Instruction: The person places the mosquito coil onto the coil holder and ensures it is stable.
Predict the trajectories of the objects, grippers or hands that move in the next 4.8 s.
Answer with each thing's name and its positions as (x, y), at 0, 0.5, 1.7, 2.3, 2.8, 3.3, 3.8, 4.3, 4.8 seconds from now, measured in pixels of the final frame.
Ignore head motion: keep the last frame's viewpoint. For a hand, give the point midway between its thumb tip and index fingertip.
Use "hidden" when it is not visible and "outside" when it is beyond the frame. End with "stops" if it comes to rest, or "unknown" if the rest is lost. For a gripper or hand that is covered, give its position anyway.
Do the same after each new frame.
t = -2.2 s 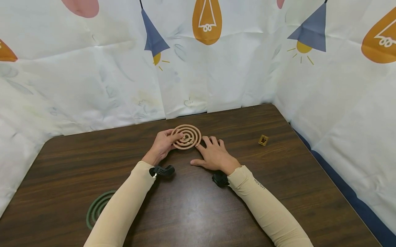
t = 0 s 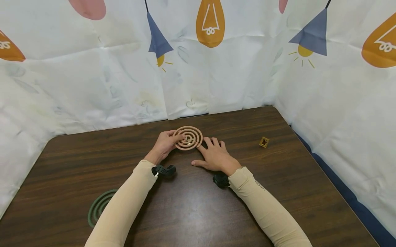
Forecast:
left hand: (177, 133) (177, 133) (177, 134) (171, 135) (156, 138) (147, 142) (135, 149) (125, 159) (114, 169)

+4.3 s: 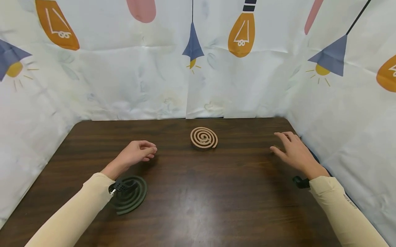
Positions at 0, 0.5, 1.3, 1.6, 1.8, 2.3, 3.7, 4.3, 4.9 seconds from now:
left hand: (149, 149) (138, 157) (125, 167) (122, 173) (121, 177) (120, 182) (119, 185) (124, 182) (127, 185)
right hand: (269, 143) (274, 147) (275, 153) (274, 154) stops

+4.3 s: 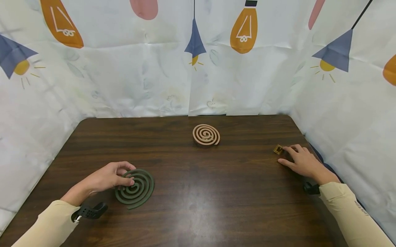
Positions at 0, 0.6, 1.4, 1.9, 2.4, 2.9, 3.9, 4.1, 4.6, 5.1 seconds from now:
green mosquito coil: (135, 188) (136, 189) (141, 188) (144, 185) (151, 178) (154, 178) (163, 175) (166, 175) (172, 172) (177, 169)
small gold metal coil holder: (278, 150) (278, 151) (278, 151) (278, 151) (277, 151) (276, 152) (275, 153) (273, 154) (271, 154) (267, 154)
left hand: (128, 178) (130, 181) (133, 179) (136, 176) (142, 171) (145, 171) (154, 169) (156, 168) (163, 166) (168, 162)
right hand: (277, 155) (277, 155) (277, 156) (277, 157) (276, 158) (276, 157) (273, 159) (271, 159) (268, 159) (265, 160)

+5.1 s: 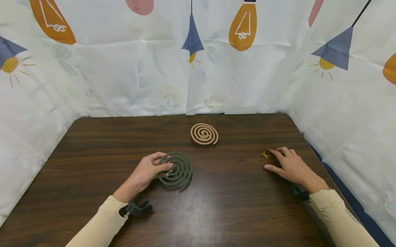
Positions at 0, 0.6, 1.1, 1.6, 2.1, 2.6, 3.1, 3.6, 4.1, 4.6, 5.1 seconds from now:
green mosquito coil: (174, 170) (179, 168) (184, 166) (188, 165) (191, 166) (192, 166) (194, 166) (196, 164) (198, 164) (200, 163) (203, 160)
small gold metal coil holder: (266, 154) (261, 154) (257, 155) (254, 154) (254, 155) (254, 154) (254, 156) (251, 157) (246, 157) (242, 157) (235, 157)
left hand: (165, 163) (170, 159) (175, 158) (179, 158) (182, 157) (184, 158) (185, 158) (187, 156) (189, 155) (191, 155) (194, 153)
right hand: (264, 160) (259, 161) (255, 162) (252, 162) (252, 160) (253, 160) (253, 163) (250, 165) (245, 166) (240, 166) (233, 166)

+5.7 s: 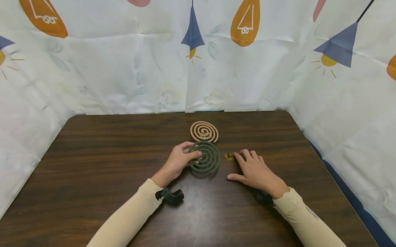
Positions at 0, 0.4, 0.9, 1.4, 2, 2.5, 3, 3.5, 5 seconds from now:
green mosquito coil: (204, 158) (204, 157) (206, 156) (209, 156) (211, 157) (212, 158) (214, 158) stops
small gold metal coil holder: (229, 156) (225, 157) (223, 158) (221, 159) (219, 161) stops
left hand: (194, 150) (194, 149) (196, 148) (199, 148) (201, 150) (202, 150) (203, 151) stops
right hand: (226, 166) (221, 167) (218, 169) (217, 170) (216, 172) (216, 174) stops

